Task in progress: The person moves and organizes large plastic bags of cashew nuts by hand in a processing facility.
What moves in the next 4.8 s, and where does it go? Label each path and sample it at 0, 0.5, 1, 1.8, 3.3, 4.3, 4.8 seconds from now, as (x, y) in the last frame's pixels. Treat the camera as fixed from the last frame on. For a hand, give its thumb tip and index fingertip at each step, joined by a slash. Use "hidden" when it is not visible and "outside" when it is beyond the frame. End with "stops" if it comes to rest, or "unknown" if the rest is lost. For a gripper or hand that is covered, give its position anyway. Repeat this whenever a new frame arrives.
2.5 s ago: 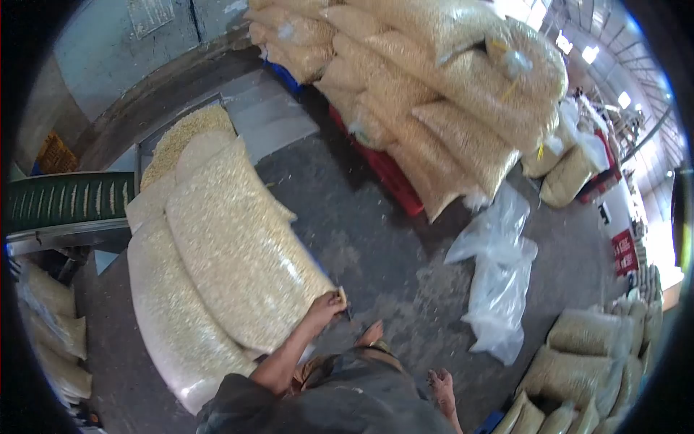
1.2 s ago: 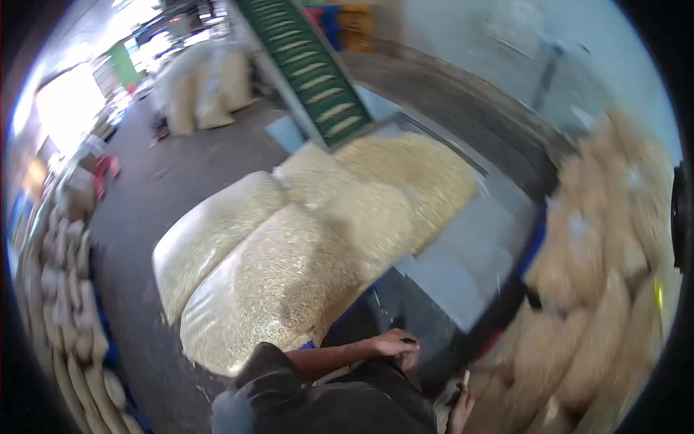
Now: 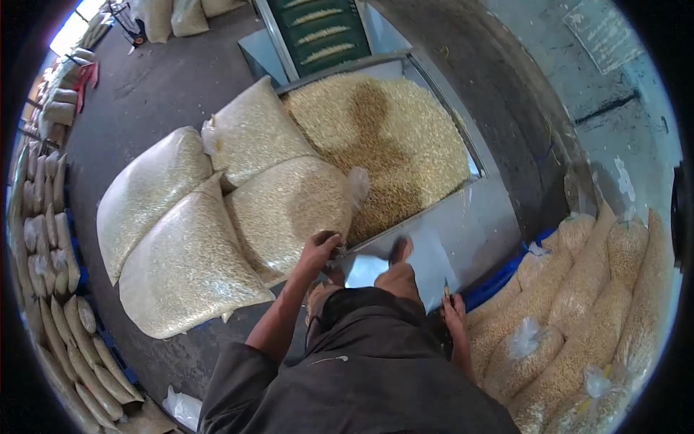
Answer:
small knife with yellowish handle: (447, 294) (462, 183) (443, 218) (369, 184) hidden (415, 197) hidden
left hand: (339, 238)/(342, 239) (374, 205)/(375, 212) (365, 179)/(360, 193) (351, 189)/(350, 192) (369, 228)/(368, 228) (377, 188)/(375, 198) (376, 181)/(376, 190)
right hand: (446, 300)/(446, 304) (465, 187)/(466, 191) (445, 214)/(445, 221) (372, 185)/(374, 185) (358, 194)/(355, 190) (417, 196)/(422, 199) (473, 230)/(475, 236)

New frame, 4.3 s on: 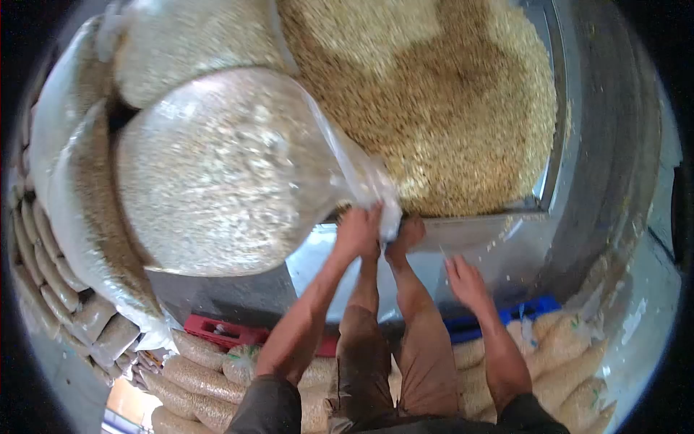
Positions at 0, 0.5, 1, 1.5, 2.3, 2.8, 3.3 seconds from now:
large clear bag of cashews: (228, 174) (196, 192) (200, 187) stops
left hand: (383, 209)/(372, 217) (370, 269)/(363, 270) (281, 404)/(287, 392) (237, 403)/(244, 400) (172, 388)/(176, 387) (149, 369)/(155, 369) unknown
right hand: (449, 263)/(454, 264) (483, 341)/(479, 348) (535, 319)/(529, 328) (394, 385)/(404, 367) (136, 354)/(146, 350) (69, 309)/(69, 300) unknown

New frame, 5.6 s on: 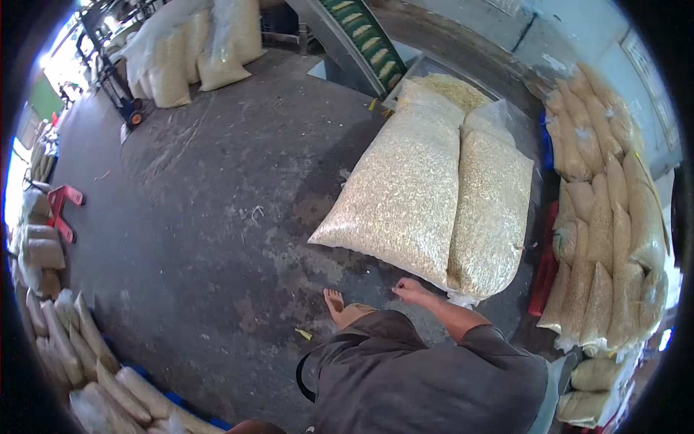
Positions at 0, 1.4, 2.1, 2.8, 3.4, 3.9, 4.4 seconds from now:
left hand: outside (232, 89)/(234, 94) (286, 79)/(284, 84) (365, 49)/(361, 52) (405, 67)/(401, 69) (422, 89)/(419, 93) (423, 108)/(420, 112)
right hand: (392, 289)/(397, 291) (323, 159)/(321, 166) (356, 101)/(354, 113) (389, 89)/(385, 96) (429, 83)/(431, 92) (444, 104)/(454, 112) (432, 107)/(435, 115)

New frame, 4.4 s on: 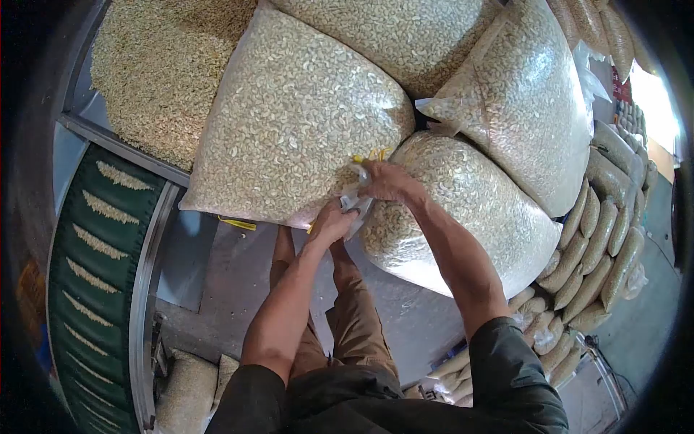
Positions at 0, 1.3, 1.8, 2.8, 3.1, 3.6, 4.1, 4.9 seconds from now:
long cashew bag with yellow tie: (461, 215) (463, 215) (464, 248) (435, 266) (443, 258) (449, 251) (454, 245) (464, 246)
smaller cashew bag with gathered neck: (295, 125) (295, 125) (295, 125) (294, 136) (304, 129) (314, 120) (310, 120) (236, 174)
left hand: (355, 212)/(342, 201) (267, 291)/(276, 291) (325, 299)/(329, 298) (404, 196)/(407, 182) (390, 215)/(397, 203) (385, 233)/(398, 225) (382, 229)/(384, 219) (342, 374)/(348, 370)
right hand: (361, 196)/(363, 169) (370, 171)/(363, 184) (422, 310)/(417, 323) (421, 307)/(412, 309) (418, 315)/(409, 318) (419, 311)/(411, 320) (415, 302)/(405, 313) (377, 245)/(368, 240)

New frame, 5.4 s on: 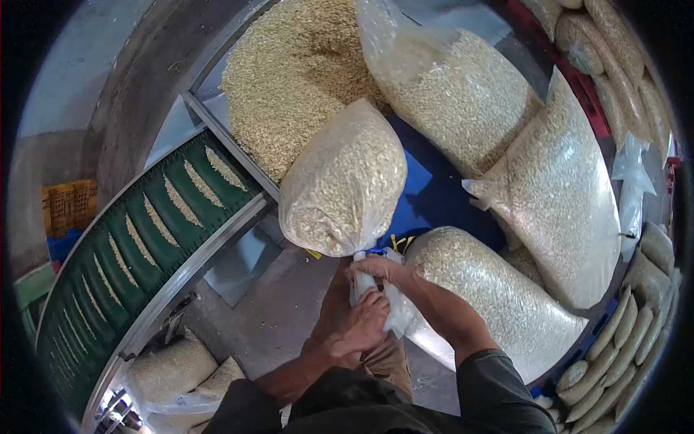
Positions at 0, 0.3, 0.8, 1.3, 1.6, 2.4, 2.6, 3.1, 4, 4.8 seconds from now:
smaller cashew bag with gathered neck: (344, 182) (335, 178) (235, 230) (327, 270) (373, 259) (398, 236) (386, 229) (391, 228) (381, 227) (353, 218)
left hand: (384, 325)/(387, 309) (364, 325)/(372, 306) outside/(325, 426) outside outside/(368, 422) (374, 294)/(372, 305) (376, 277)/(368, 273) (390, 283)/(378, 277) (378, 281)/(372, 270) (343, 268)/(329, 264)
right hand: (349, 269)/(353, 274) (355, 258)/(356, 263) (316, 342)/(301, 344) (385, 370)/(379, 366) (349, 343)/(349, 329) (547, 297)/(547, 299) (508, 334)/(521, 325) (448, 400)/(447, 398) (541, 373)/(540, 368) (626, 248)/(627, 248)

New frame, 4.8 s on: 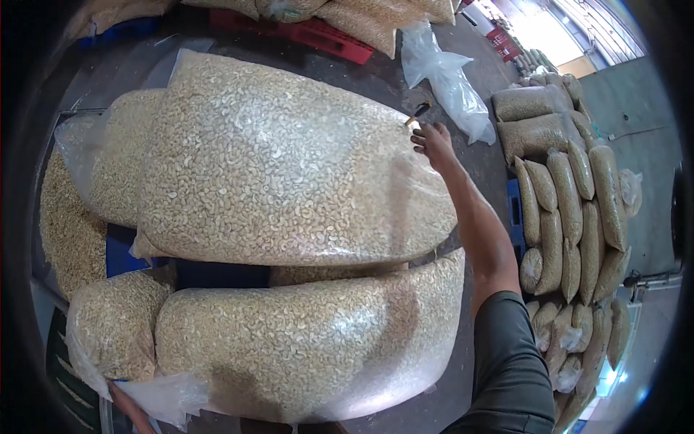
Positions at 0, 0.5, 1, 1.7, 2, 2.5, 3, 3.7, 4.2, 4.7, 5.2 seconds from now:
small knife with yellowish handle: (416, 115) (412, 112) (356, 245) hidden (110, 422) (105, 416) (105, 413) (104, 407) (103, 403) (113, 417) (204, 418)
smaller cashew bag with gathered neck: (117, 331) (121, 333) (109, 341) (102, 364) (96, 368) (95, 369) (96, 365) stops
left hand: (107, 380)/(111, 380) (111, 381)/(114, 379) (110, 387)/(116, 382) (111, 411)/(115, 402) (103, 418)/(105, 407) (105, 419)/(103, 410) (107, 417)/(106, 411) (109, 415)/(107, 412) (101, 414)/(103, 406) (95, 406)/(100, 400) outside
right hand: (420, 124)/(431, 124) (421, 104)/(414, 106) (370, 270)/(372, 272) unknown

